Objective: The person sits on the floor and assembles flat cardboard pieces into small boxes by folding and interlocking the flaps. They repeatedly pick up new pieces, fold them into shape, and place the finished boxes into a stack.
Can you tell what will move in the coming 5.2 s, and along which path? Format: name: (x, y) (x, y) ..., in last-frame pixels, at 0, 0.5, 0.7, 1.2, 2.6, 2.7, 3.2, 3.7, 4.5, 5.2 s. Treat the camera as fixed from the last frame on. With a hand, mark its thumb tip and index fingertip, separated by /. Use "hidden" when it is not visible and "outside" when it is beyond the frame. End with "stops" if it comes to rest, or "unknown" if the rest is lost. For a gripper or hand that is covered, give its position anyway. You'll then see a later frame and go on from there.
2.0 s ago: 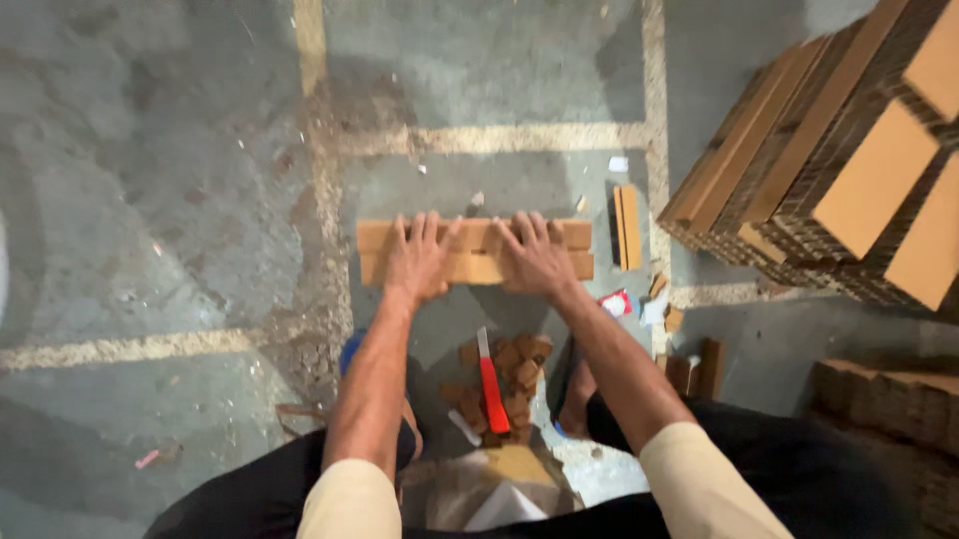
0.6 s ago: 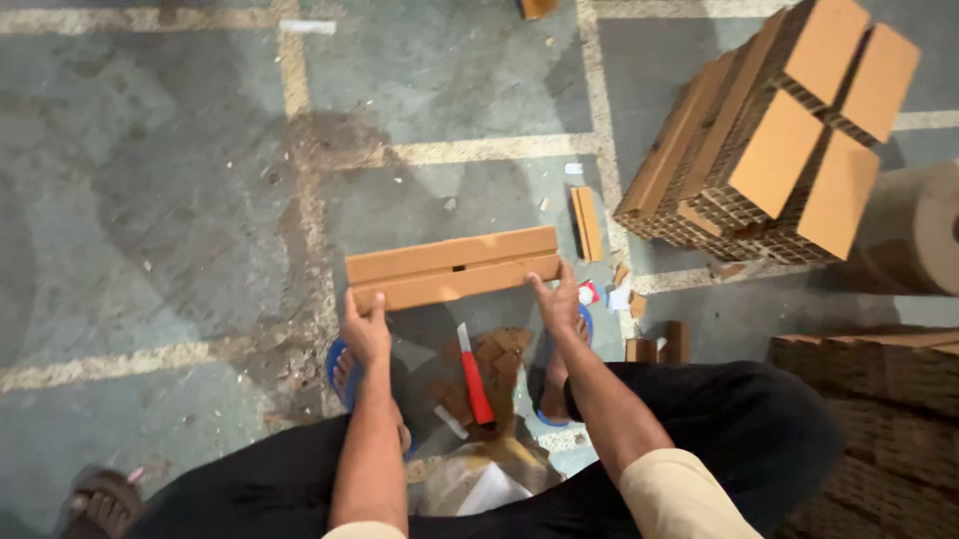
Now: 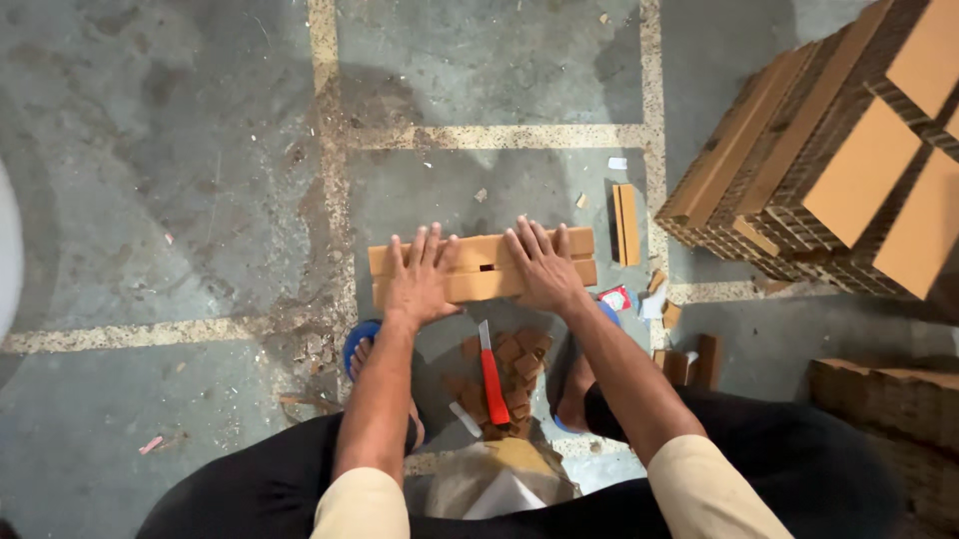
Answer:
cardboard block with edge covers: (482, 268) (486, 270) (489, 270) (489, 277) (484, 272) (491, 282) (506, 277) (496, 277) (480, 280) (469, 277)
left hand: (464, 310)/(454, 234) (457, 307)/(460, 238) (463, 306)/(466, 238) (464, 312)/(466, 244) (403, 250)/(401, 253) (405, 248)/(397, 245) (533, 271)/(505, 225) (542, 278)/(504, 233) (465, 314)/(453, 247) (470, 300)/(448, 245)
right hand: (518, 300)/(512, 228) (512, 298)/(513, 235) (526, 309)/(530, 233) (534, 313)/(539, 239) (515, 306)/(519, 239) (524, 312)/(520, 242) (522, 306)/(524, 243) (514, 286)/(510, 233) (503, 309)/(495, 241) (511, 311)/(512, 238)

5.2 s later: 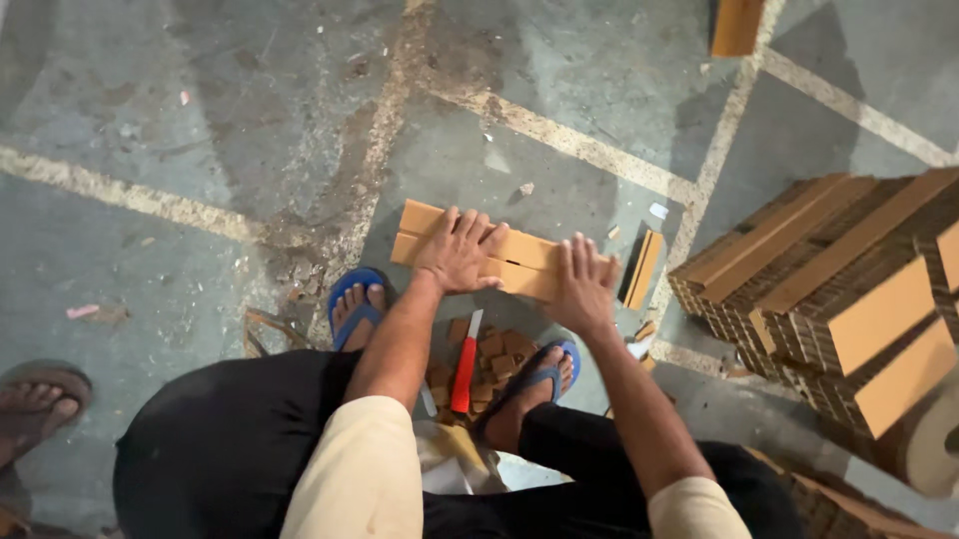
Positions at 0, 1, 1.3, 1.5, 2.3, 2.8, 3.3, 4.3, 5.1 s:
cardboard block with edge covers: (506, 259) (520, 251) (520, 252) (518, 253) (526, 252) (522, 254) (526, 250) (526, 264) (530, 257)
left hand: (499, 282)/(501, 219) (503, 288)/(512, 216) (509, 288)/(515, 215) (508, 288)/(516, 217) (508, 290)/(509, 214) (509, 289)/(511, 213) (511, 291)/(513, 213) (521, 242)/(498, 221) (398, 190)/(406, 216)
right hand: (531, 306)/(564, 238) (532, 294)/(572, 229) (533, 280)/(561, 230) (534, 256)/(567, 220) (558, 308)/(585, 238) (565, 304)/(584, 241) (578, 298)/(586, 243) (549, 305)/(575, 242) (571, 264)/(614, 224)

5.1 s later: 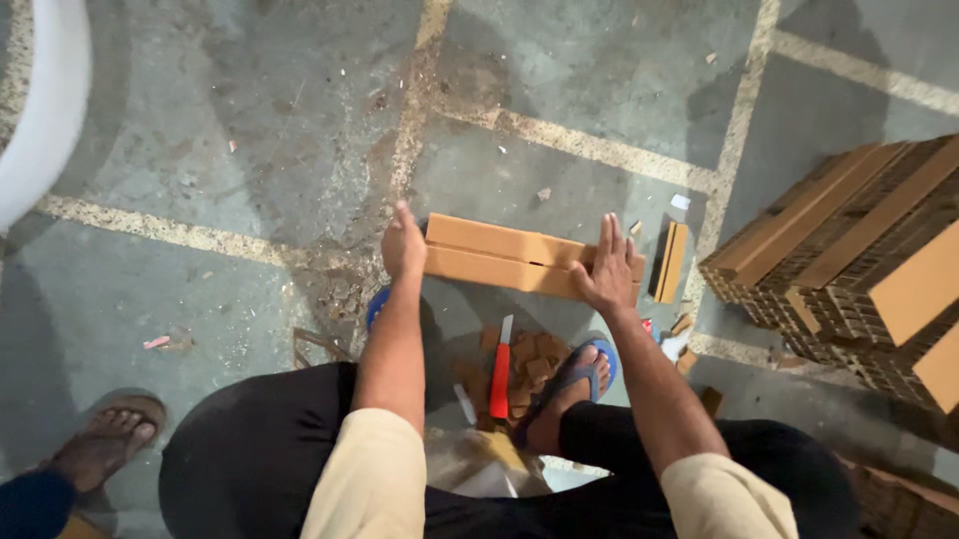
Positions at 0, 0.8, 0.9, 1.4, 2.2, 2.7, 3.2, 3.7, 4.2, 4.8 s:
cardboard block with edge covers: (532, 259) (538, 263) (537, 264) (530, 260) (536, 252) (525, 251) (525, 256) (532, 242) (527, 249) (542, 239)
left hand: (401, 207)/(411, 232) (434, 227)/(415, 223) (458, 220)/(437, 201) (507, 225)/(485, 211) (453, 200)/(433, 192) (520, 239)/(507, 204) (522, 232)/(502, 202) (526, 234)/(507, 207) (518, 230)/(504, 204) (535, 221)/(510, 179)
right hand: (572, 261)/(611, 219) (643, 265)/(643, 266) (637, 260)/(659, 259) (577, 229)/(595, 212) (628, 238)/(643, 225) (533, 218)/(546, 200) (547, 227)/(558, 197) (591, 233)/(602, 213) (526, 218)/(538, 190) (670, 244)/(662, 253)

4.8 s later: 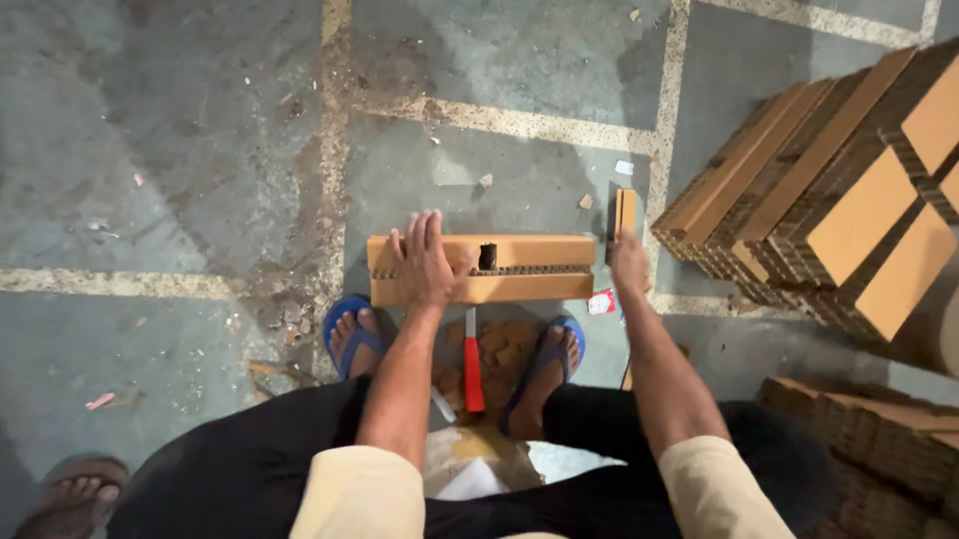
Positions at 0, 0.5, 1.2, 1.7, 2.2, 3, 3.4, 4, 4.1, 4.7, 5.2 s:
cardboard block with edge covers: (481, 268) (486, 274) (486, 279) (476, 283) (475, 281) (496, 283) (493, 282) (494, 286) (498, 287) (482, 268) (488, 269)
left hand: (471, 251)/(435, 214) (366, 262)/(370, 260) (386, 270)/(366, 265) (480, 259)/(470, 256) (478, 256)/(468, 254) (488, 255)/(479, 254) (492, 256)/(483, 243) (410, 251)/(407, 245) (402, 249)/(401, 242) (342, 267)/(355, 270) (359, 264)/(359, 254)
right hand: (623, 238)/(619, 246) (620, 258)/(599, 255) (593, 277)/(611, 272) (488, 259)/(497, 235) (486, 263)/(499, 233) (496, 259)/(503, 242) (495, 262)/(502, 247) (498, 265)/(503, 253) (501, 267)/(506, 254) (591, 252)/(604, 245) (593, 284)/(609, 279)

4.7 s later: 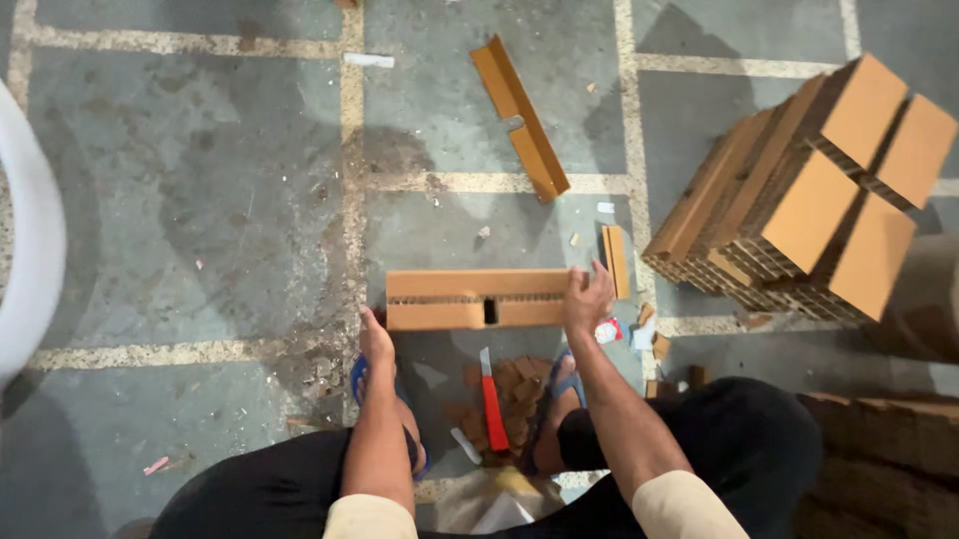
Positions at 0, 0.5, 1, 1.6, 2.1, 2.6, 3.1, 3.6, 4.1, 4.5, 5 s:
cardboard block with edge covers: (485, 298) (490, 297) (497, 280) (539, 272) outside hidden hidden hidden hidden hidden hidden
left hand: (362, 304)/(375, 311) (375, 296)/(376, 292) (450, 311)/(451, 316) (563, 324)/(590, 277) outside unknown
right hand: (574, 267)/(587, 261) (582, 296)/(598, 292) (533, 313)/(520, 250) (598, 342)/(604, 271) unknown

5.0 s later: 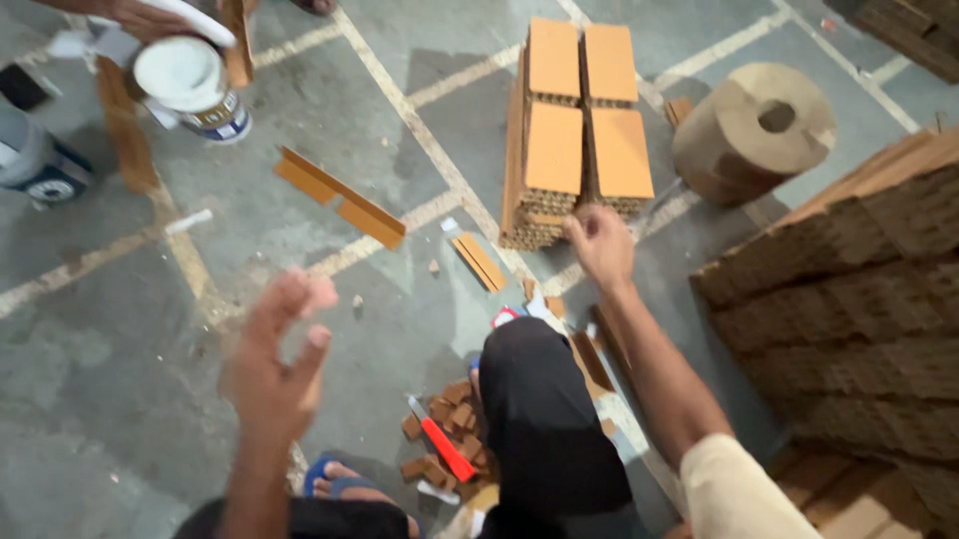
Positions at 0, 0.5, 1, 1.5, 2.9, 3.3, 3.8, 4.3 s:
notched honeycomb cardboard block: (553, 108) (560, 90) (394, 105) outside (283, 419) (340, 372) (344, 348) (346, 357)
notched L-shaped cardboard strip: (340, 198) (340, 198) (340, 198) (340, 198) (340, 198) (340, 198) (337, 147) (319, 152)
left hand: (328, 318)/(296, 269) (383, 326)/(348, 265) (338, 341)/(288, 281) (112, 480)/(125, 416) (293, 454)/(305, 436) (332, 370)/(298, 361) (333, 346)/(296, 342) (327, 352)/(290, 346)
right hand: (569, 226)/(586, 229) (539, 160)/(590, 127) (513, 178)/(514, 124) (298, 484)/(201, 413) (362, 396)/(306, 358) (376, 294)/(371, 264) (388, 202)/(403, 157) (367, 207)/(385, 202)

